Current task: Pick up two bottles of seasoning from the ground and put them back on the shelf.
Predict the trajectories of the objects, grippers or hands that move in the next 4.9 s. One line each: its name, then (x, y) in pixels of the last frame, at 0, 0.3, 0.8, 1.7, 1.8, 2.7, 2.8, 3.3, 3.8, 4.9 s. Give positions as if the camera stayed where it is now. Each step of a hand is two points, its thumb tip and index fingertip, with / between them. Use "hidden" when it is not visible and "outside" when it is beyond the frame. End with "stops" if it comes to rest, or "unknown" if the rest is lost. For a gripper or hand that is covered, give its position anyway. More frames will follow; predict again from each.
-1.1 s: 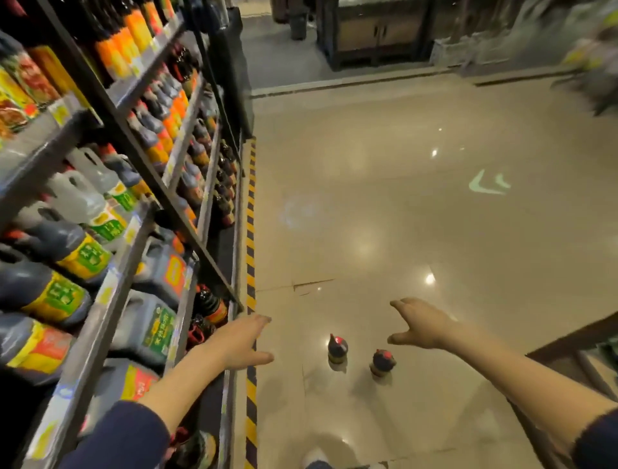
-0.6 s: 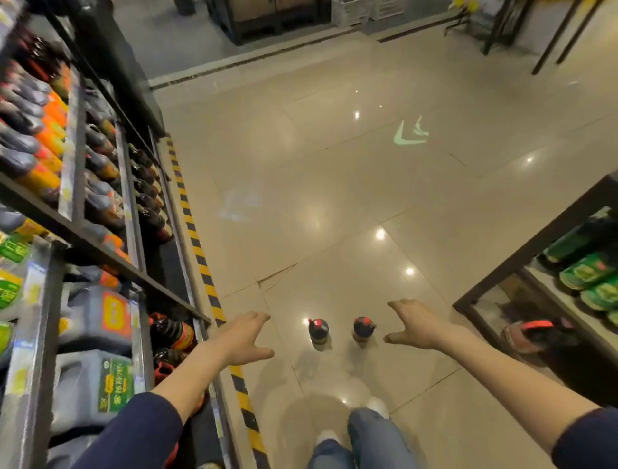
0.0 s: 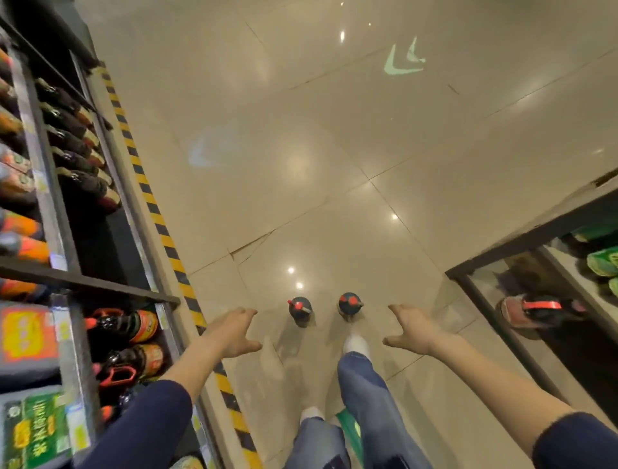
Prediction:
soy sauce jug with yellow-green label: (300, 310) (300, 310) (300, 310) (300, 304) (300, 303) (294, 297) (293, 297) (290, 300) (265, 291) hidden
soy sauce jug with red label: (350, 306) (350, 306) (350, 306) (350, 306) (350, 306) (345, 290) (345, 288) (336, 296) (324, 277) hidden
left hand: (265, 340)/(257, 304) (280, 320)/(272, 292) (298, 322)/(280, 300) (306, 302)/(294, 300) (306, 298)/(294, 297) (289, 283)/(281, 287) (286, 284)/(278, 289) (283, 288)/(276, 295) (253, 276)/(243, 283) unknown
right hand: (381, 339)/(393, 312) (369, 320)/(380, 296) (358, 317)/(368, 298) (350, 326)/(358, 304) (346, 324)/(357, 303) (337, 297)/(350, 283) (336, 294)/(349, 281) (329, 297)/(338, 287) (317, 280)/(326, 266) unknown

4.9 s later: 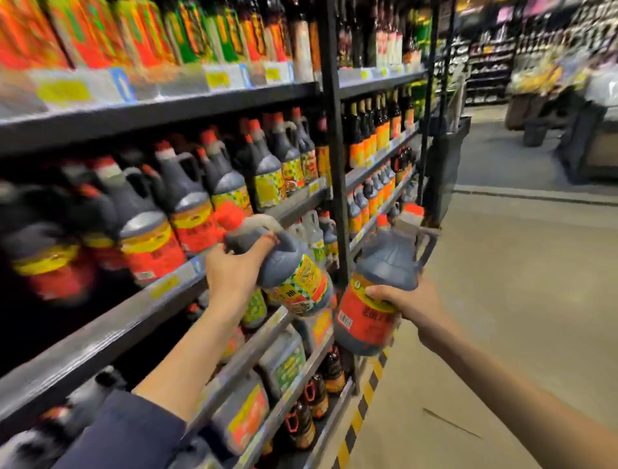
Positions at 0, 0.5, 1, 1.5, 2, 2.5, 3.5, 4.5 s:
soy sauce jug with yellow-green label: (285, 269) (94, 251) outside outside outside outside stops
soy sauce jug with red label: (380, 288) (219, 255) (105, 244) (76, 242) (66, 243) (59, 244) (61, 257) (53, 267)
left hand: (279, 231)/(259, 237) (66, 212)/(39, 221) outside outside outside outside (12, 341)/outside (87, 309)/(46, 300)
right hand: (363, 293)/(381, 271) (208, 260)/(221, 240) (88, 257)/(102, 233) (59, 262)/(71, 234) (49, 267)/(67, 240) (38, 268)/(66, 238) (40, 285)/(74, 246) (73, 315)/(84, 272)

